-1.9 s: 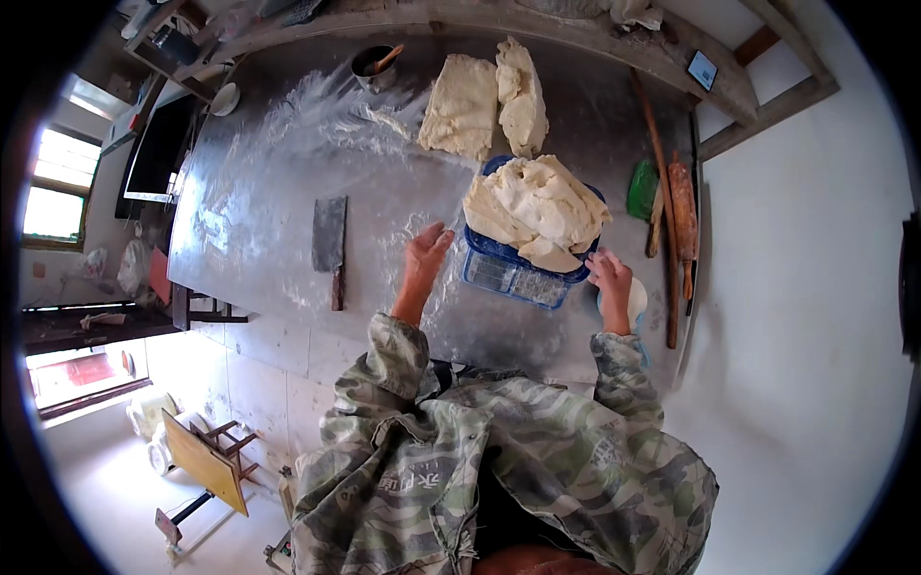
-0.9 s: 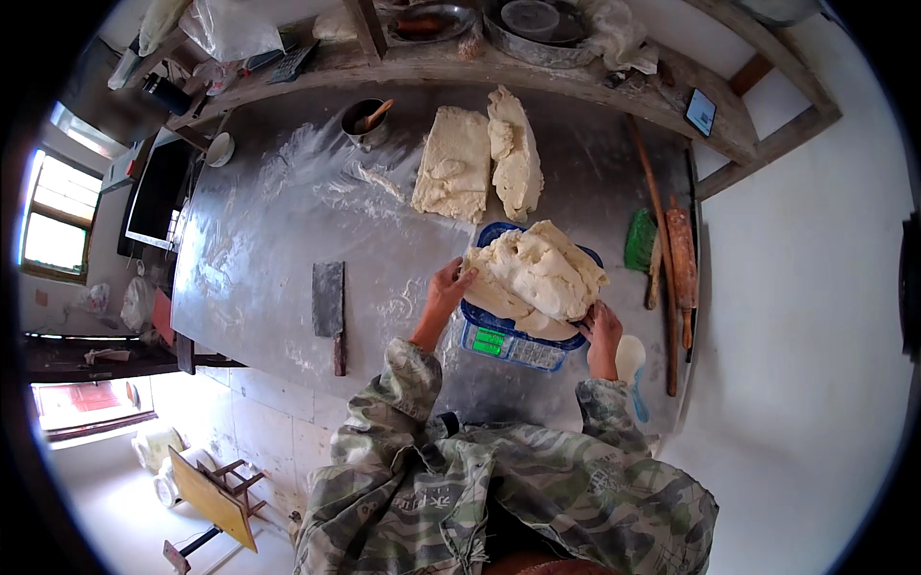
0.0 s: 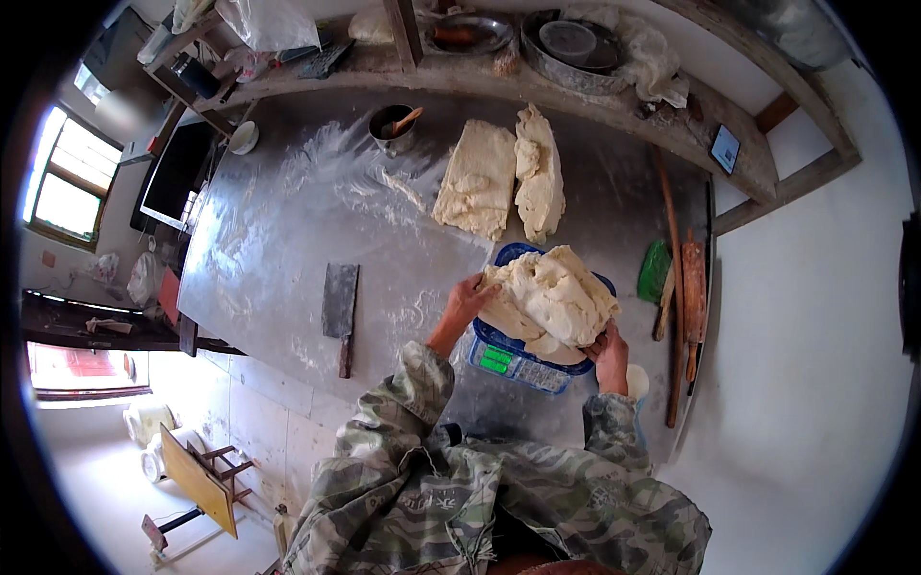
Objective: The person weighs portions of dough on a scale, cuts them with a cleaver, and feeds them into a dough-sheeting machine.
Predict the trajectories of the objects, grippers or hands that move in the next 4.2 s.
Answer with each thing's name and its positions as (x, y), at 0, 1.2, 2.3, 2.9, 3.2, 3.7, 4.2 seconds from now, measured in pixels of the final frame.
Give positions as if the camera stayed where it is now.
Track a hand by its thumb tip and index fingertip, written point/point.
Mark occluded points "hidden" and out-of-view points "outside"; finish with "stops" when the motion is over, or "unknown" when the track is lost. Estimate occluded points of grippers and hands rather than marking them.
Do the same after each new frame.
long dough slab: (538, 174) (538, 174) (538, 174) (551, 175) (549, 175) (563, 166) (554, 185)
left hand: (498, 285)/(497, 279) (504, 291)/(497, 285) (469, 279)/(458, 280) (556, 224)/(530, 219) (557, 221)/(523, 202) (556, 173)/(557, 175) (531, 171)/(536, 167)
right hand: (614, 320)/(597, 318) (611, 318)/(591, 320) (628, 330)/(617, 331) (637, 340)/(628, 336) (636, 346)/(627, 343) (644, 326)/(635, 320) (581, 182)/(583, 197)

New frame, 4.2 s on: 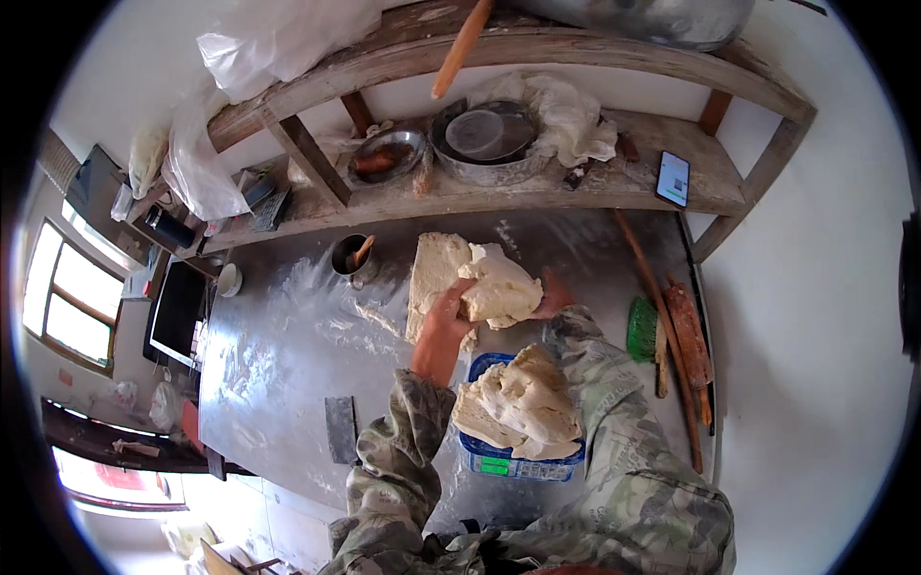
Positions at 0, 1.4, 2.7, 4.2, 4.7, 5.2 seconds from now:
long dough slab: (502, 286) (540, 412) (535, 419) (531, 433) stops
left hand: (471, 284)/(477, 276) (457, 378)/(474, 361) (455, 405)/(442, 379) (436, 380)/(415, 369) (415, 351)/(396, 348) (417, 309)/(420, 317)
right hand: (534, 269)/(543, 280) (588, 455)/(589, 437) (638, 429)/(646, 409) (588, 473)/(618, 445) (461, 518)/(466, 505) (557, 492)/(582, 472)

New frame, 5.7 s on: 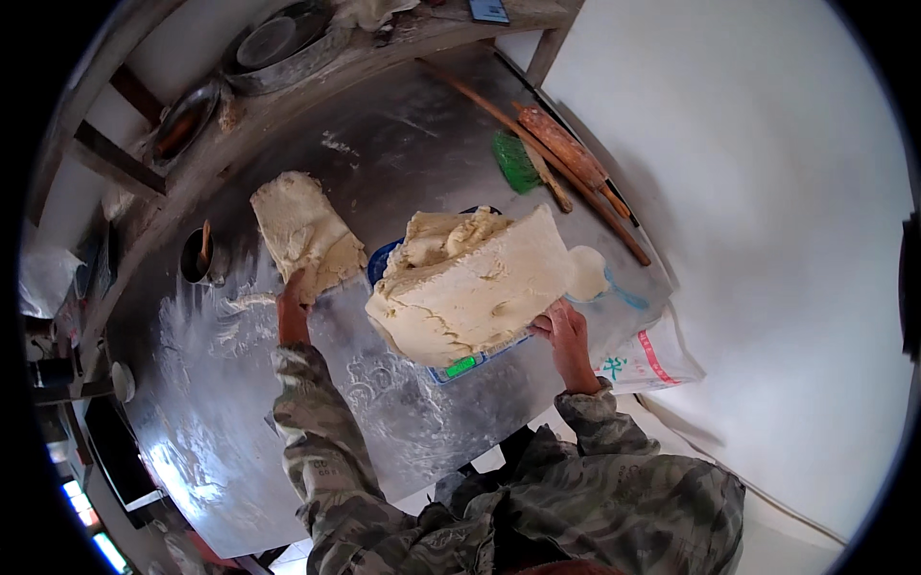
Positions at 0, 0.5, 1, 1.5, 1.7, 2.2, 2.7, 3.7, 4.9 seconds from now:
rectangular dough block: (307, 233) (309, 306) (281, 308) stops
cleaver: (290, 448) (290, 448) (290, 448) (290, 456) (279, 464) (254, 377) (254, 351) (270, 349) (305, 397)
left hand: (299, 273)/(308, 272) (295, 359)/(302, 368) (260, 378)/(246, 379) (371, 465)/(365, 472) (362, 473)/(364, 474) (239, 318)/(248, 336) (250, 304)/(257, 312) (271, 311)/(266, 315) (341, 415)/(311, 404)
right hand: (558, 305)/(541, 296) (599, 293)/(586, 292) (504, 392)/(502, 394) (360, 465)/(365, 466) (343, 461)/(348, 463) (331, 382)/(334, 370) (314, 366)/(320, 354) (333, 372)/(334, 357) (385, 405)/(391, 392)

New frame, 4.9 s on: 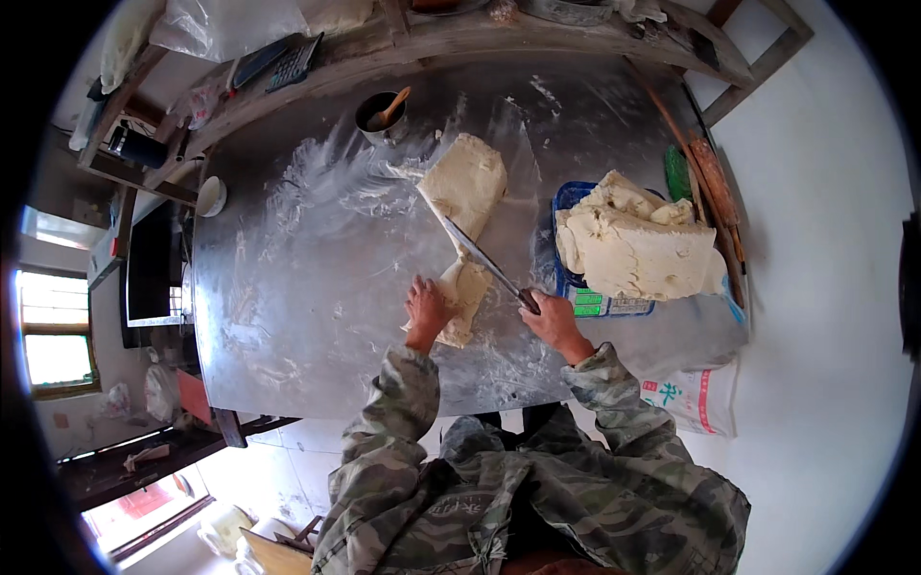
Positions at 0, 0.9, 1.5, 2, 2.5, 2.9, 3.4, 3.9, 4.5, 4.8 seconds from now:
cleaver: (482, 259) (488, 318) (564, 341) (560, 353) (566, 352) (562, 347) (509, 276) (468, 237) (464, 240) (463, 251)
large cut dough chunk: (459, 302) (584, 235) (621, 215) (614, 216) (615, 213) (612, 212) (604, 217) stops
left hand: (456, 308)/(433, 285) (555, 250)/(535, 219) (633, 217)/(619, 179) (634, 189)/(599, 155) (630, 190)/(598, 150) (607, 182)/(571, 149) (434, 216)/(421, 219) (437, 209)/(436, 227) (438, 210)/(439, 228) (447, 257)/(441, 246)
right hand: (523, 309)/(532, 300) (522, 360)/(530, 352) (598, 387)/(603, 382) (597, 396)/(603, 389) (605, 392)/(609, 386) (602, 390)/(610, 384) (556, 328)/(557, 314) (509, 270)/(512, 256) (499, 271)/(504, 262) (502, 297)/(510, 292)

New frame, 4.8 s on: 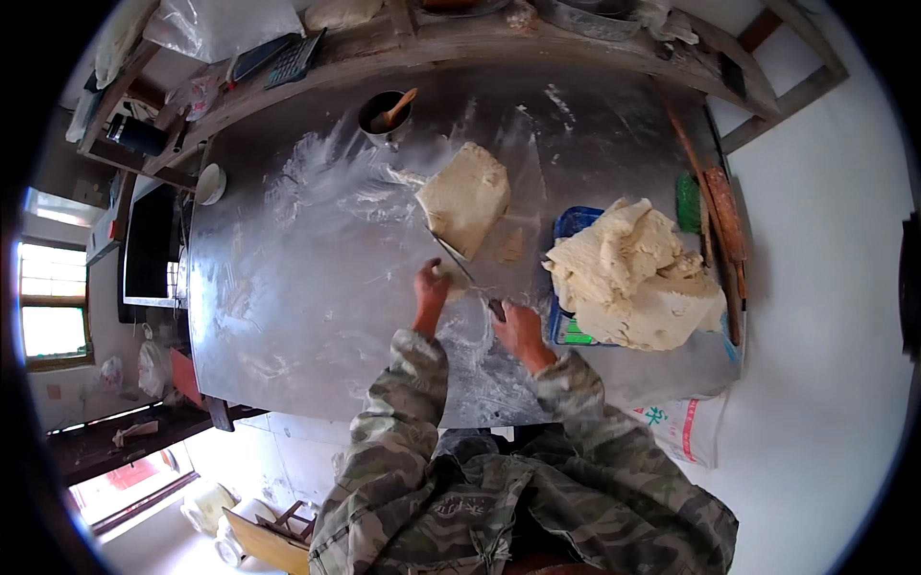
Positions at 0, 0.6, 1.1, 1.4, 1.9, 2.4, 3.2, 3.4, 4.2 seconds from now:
cleaver: (459, 267) (508, 364) (536, 386) (541, 387) (512, 382) (499, 369) (461, 243) (455, 226) (451, 230)
small dough lump: (452, 279) (464, 241) (523, 254) (572, 265) (674, 292) stops
left hand: (442, 270)/(437, 258) (494, 245)/(486, 235) (663, 301)/(684, 272) (667, 330)/(693, 294) (512, 279)/(490, 240) (444, 296)/(422, 269) (417, 214)/(420, 228) (432, 194)/(427, 214) (434, 192)/(430, 210)
right hand: (493, 319)/(502, 314) (526, 413)/(535, 409) (550, 420)/(560, 416) (552, 420)/(560, 418) (538, 433)/(543, 433) (522, 414)/(521, 417) (485, 306)/(497, 304) (479, 279)/(489, 273) (471, 271)/(482, 267)

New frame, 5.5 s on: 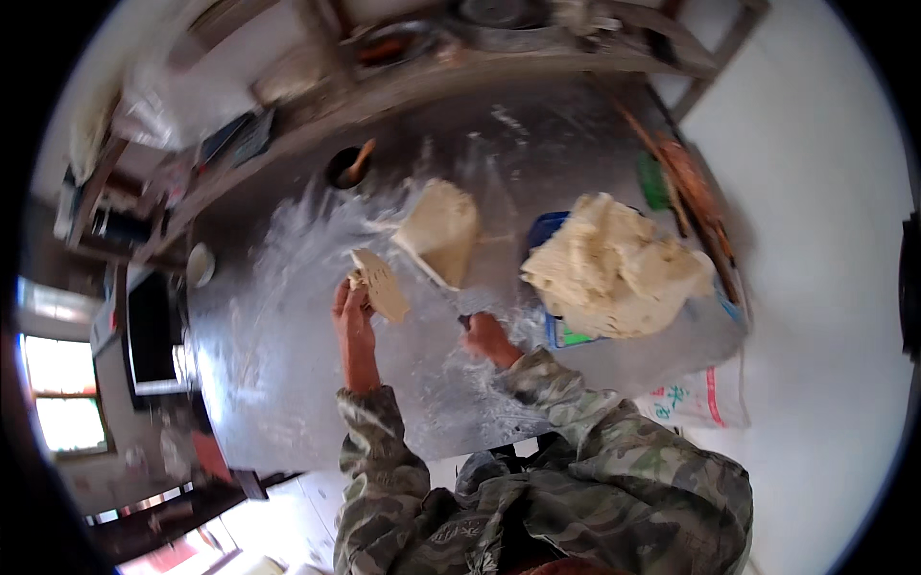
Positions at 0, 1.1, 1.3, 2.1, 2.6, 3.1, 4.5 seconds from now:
rectangular dough block: (439, 231) (439, 231) (439, 231) (439, 231) (437, 223) (429, 223) (513, 118)
cleaver: (436, 283) (479, 365) (479, 366) (478, 357) (483, 343) (485, 343) (477, 345)
thin dough slice: (378, 283) (595, 229) stops
left hand: (362, 286)/(364, 273) (549, 278)/(543, 249) (492, 286)/(481, 262) (449, 288)/(433, 272) (475, 251)/(440, 234) (451, 264)/(418, 241) (462, 226)/(463, 221)
right hand: (465, 336)/(472, 340) (502, 401)/(510, 405) (501, 410)/(509, 412) (504, 393)/(504, 402) (520, 381)/(524, 391) (524, 382)/(532, 391) (522, 381)/(530, 386)

